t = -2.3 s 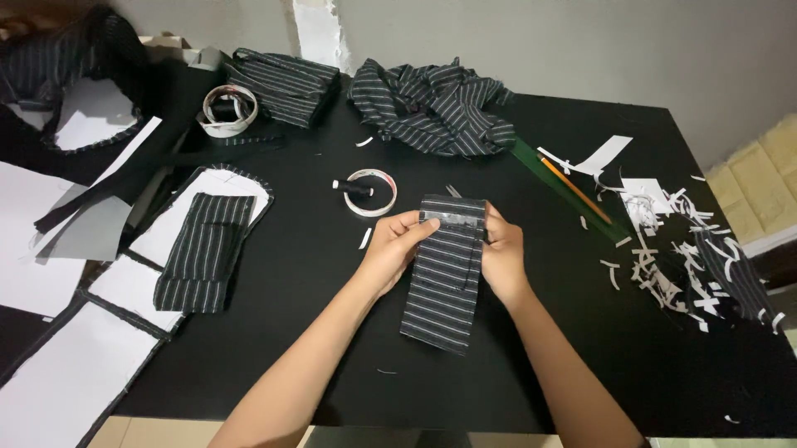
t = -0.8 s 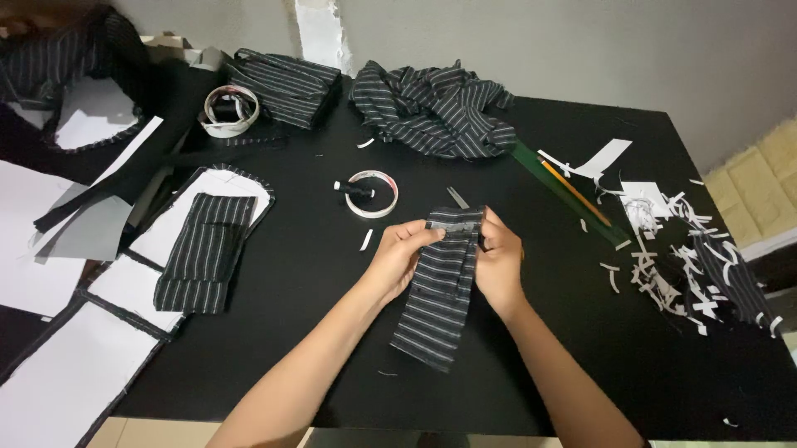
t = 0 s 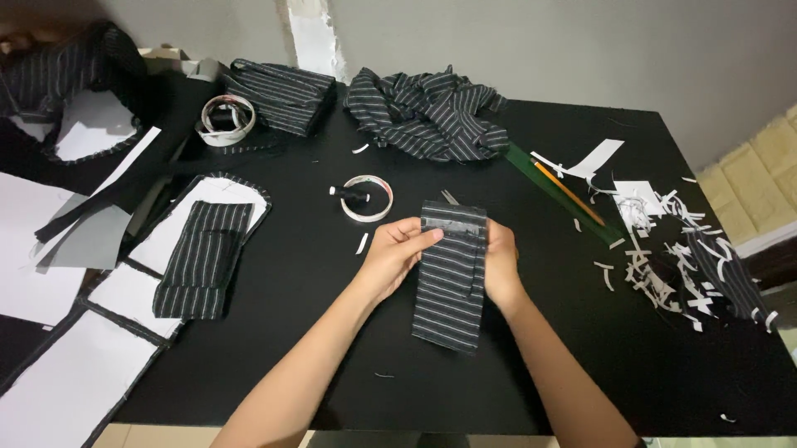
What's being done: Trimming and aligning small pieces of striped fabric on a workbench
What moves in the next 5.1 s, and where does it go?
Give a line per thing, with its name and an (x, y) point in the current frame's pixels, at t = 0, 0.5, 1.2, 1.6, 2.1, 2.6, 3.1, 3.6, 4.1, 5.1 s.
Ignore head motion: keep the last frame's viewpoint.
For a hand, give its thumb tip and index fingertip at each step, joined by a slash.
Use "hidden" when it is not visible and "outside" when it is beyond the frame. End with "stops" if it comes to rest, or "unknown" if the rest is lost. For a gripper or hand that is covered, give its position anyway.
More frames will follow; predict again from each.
small rectangular striped fabric piece: (451, 274) (441, 257) (373, 215) (437, 238) (440, 245) (441, 247) (442, 246) (440, 244) (441, 250) (463, 282)
left hand: (439, 237)/(440, 234) (423, 223)/(420, 224) (346, 193)/(342, 202) (415, 219)/(409, 220) (423, 229)/(417, 221) (435, 233)/(439, 231) (438, 233)/(434, 226) (429, 230)/(426, 229) (420, 221)/(419, 220) (443, 244)/(432, 250)
right hand: (458, 228)/(455, 237) (474, 209)/(475, 201) (648, 211)/(633, 206) (459, 220)/(464, 214) (441, 229)/(440, 225) (447, 234)/(447, 236) (451, 230)/(447, 233) (445, 229)/(450, 245) (505, 197)/(481, 206) (537, 201)/(531, 202)

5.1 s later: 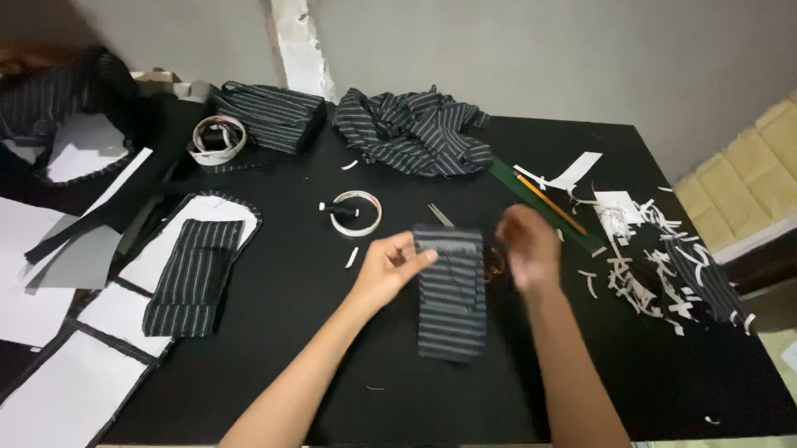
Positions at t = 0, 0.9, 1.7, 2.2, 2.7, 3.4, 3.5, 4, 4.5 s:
small rectangular striped fabric piece: (451, 292) (432, 277) (433, 287) (429, 298) (427, 291) (446, 288) (443, 283) (424, 280) (365, 238)
left hand: (431, 255)/(421, 262) (423, 238)/(426, 236) (428, 245)/(432, 243) (429, 249)/(435, 246) (422, 244)/(426, 241) (426, 249)/(417, 258) (423, 245)/(416, 253) (419, 239)/(412, 247) (334, 206)/(333, 222)
right hand: (520, 213)/(515, 213) (469, 219)/(468, 213) (437, 249)/(438, 251) (437, 247)/(442, 256) (434, 243)/(428, 252) (469, 254)/(458, 249) (447, 244)/(444, 242) (427, 241)/(427, 241) (606, 214)/(596, 209)

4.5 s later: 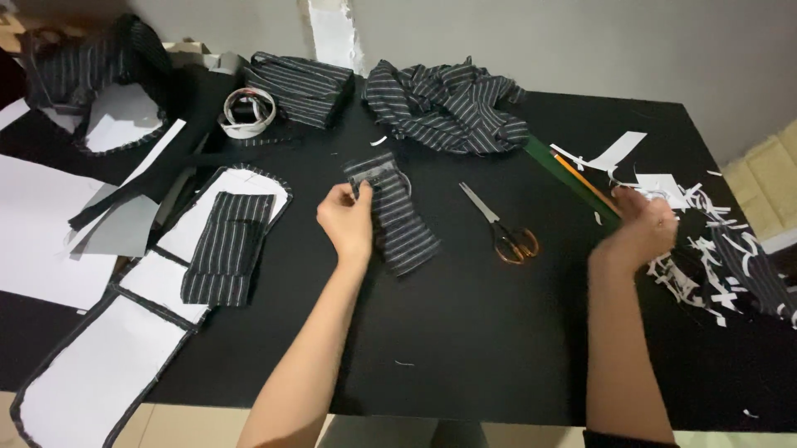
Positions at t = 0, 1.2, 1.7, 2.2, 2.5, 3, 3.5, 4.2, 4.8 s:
small rectangular striped fabric piece: (394, 218) (458, 245) (462, 245) (456, 241) (461, 247) (470, 253) (463, 257) (459, 254) (459, 266)
left hand: (362, 184)/(361, 200) (456, 220)/(450, 209) (463, 227)/(470, 221) (449, 218)/(444, 213) (459, 227)/(453, 221) (458, 222)/(443, 223) (446, 220)/(439, 225) (443, 217)/(444, 215) (455, 220)/(461, 224)
right hand: (651, 200)/(641, 194) (465, 226)/(462, 220) (478, 223)/(468, 222) (466, 225)/(465, 241) (472, 230)/(470, 241) (491, 214)/(476, 209) (558, 194)/(567, 196) (499, 206)/(498, 205) (466, 229)/(476, 224)

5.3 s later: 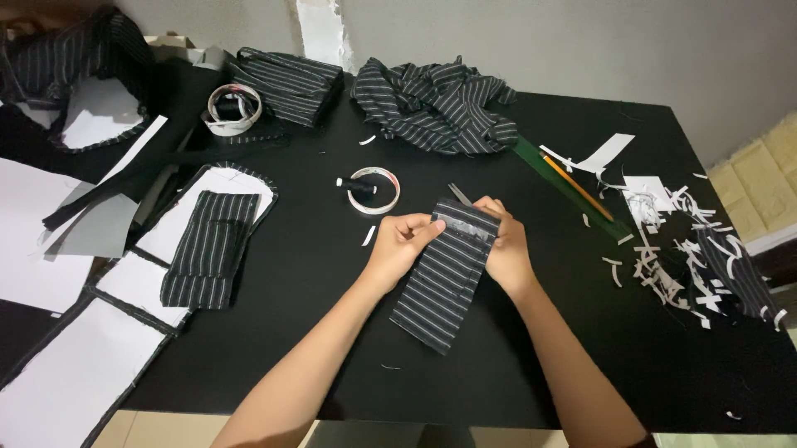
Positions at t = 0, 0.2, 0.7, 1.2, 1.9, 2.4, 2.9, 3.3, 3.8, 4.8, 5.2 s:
small rectangular striped fabric piece: (447, 274) (445, 281) (455, 271) (465, 276) (452, 250) (399, 221) (441, 233) (451, 244) (446, 247) (454, 240) (456, 270)
left hand: (439, 224)/(443, 228) (447, 226)/(452, 226) (449, 223)/(452, 225) (456, 234)/(456, 233) (438, 219)/(431, 217) (369, 197)/(364, 198) (425, 207)/(413, 202) (440, 218)/(434, 208) (443, 222)/(450, 216) (431, 212)/(429, 207) (454, 233)/(451, 222)
right hand: (455, 228)/(465, 233) (455, 233)/(466, 232) (464, 235)/(471, 232) (477, 218)/(478, 229) (453, 220)/(447, 213) (547, 189)/(539, 198) (491, 206)/(481, 200) (451, 224)/(451, 220) (456, 227)/(453, 224) (512, 193)/(490, 211) (474, 218)/(465, 213)

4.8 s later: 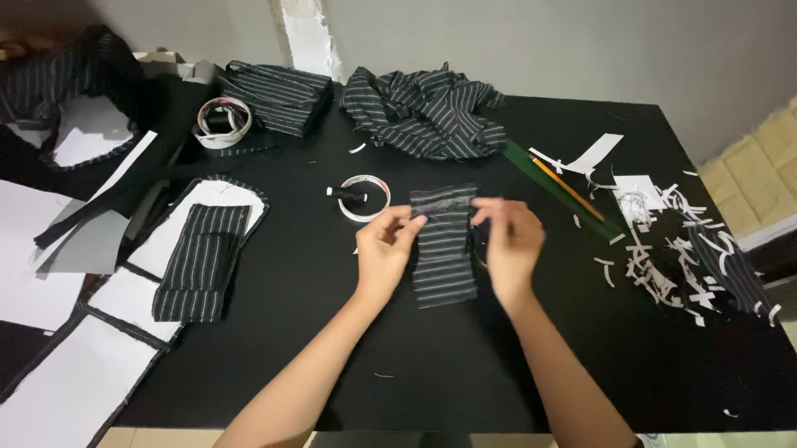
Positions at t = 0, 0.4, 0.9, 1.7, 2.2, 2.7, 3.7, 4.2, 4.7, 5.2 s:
small rectangular striped fabric piece: (443, 246) (447, 276) (405, 238) (433, 263) (435, 268) (434, 281) (441, 268) (432, 262) (404, 226) (431, 252)
left hand: (420, 219)/(417, 214) (444, 238)/(440, 228) (385, 202)/(382, 211) (422, 221)/(423, 225) (431, 224)/(435, 227) (436, 232)/(438, 233) (430, 229)/(425, 232) (420, 223)/(414, 231) (378, 199)/(377, 200) (421, 219)/(417, 211)
right hand: (498, 198)/(477, 216) (462, 223)/(454, 218) (653, 219)/(660, 233) (447, 234)/(447, 223) (447, 236)/(451, 225) (446, 235)/(459, 245) (485, 203)/(485, 194) (458, 216)/(458, 226) (590, 185)/(576, 192) (439, 229)/(435, 225)

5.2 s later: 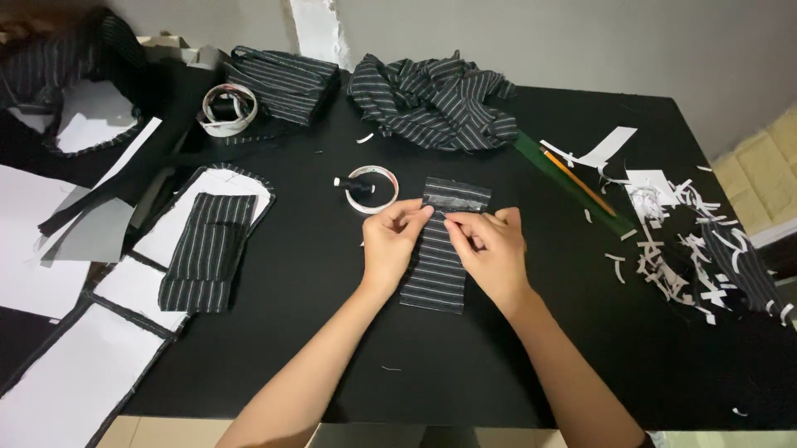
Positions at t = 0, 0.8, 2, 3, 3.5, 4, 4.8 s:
small rectangular striped fabric piece: (440, 245) (442, 253) (455, 262) (439, 254) (446, 257) (446, 264) (436, 269)
left hand: (429, 211)/(425, 203) (443, 223)/(448, 218) (452, 231)/(445, 211) (432, 210)/(436, 209) (440, 217)/(444, 218) (445, 220)/(448, 224) (449, 227)/(451, 225)
right hand: (449, 222)/(445, 218) (452, 223)/(451, 224) (466, 220)/(458, 219) (485, 212)/(477, 199) (454, 222)/(458, 223) (454, 224)/(464, 233) (463, 222)/(475, 227)

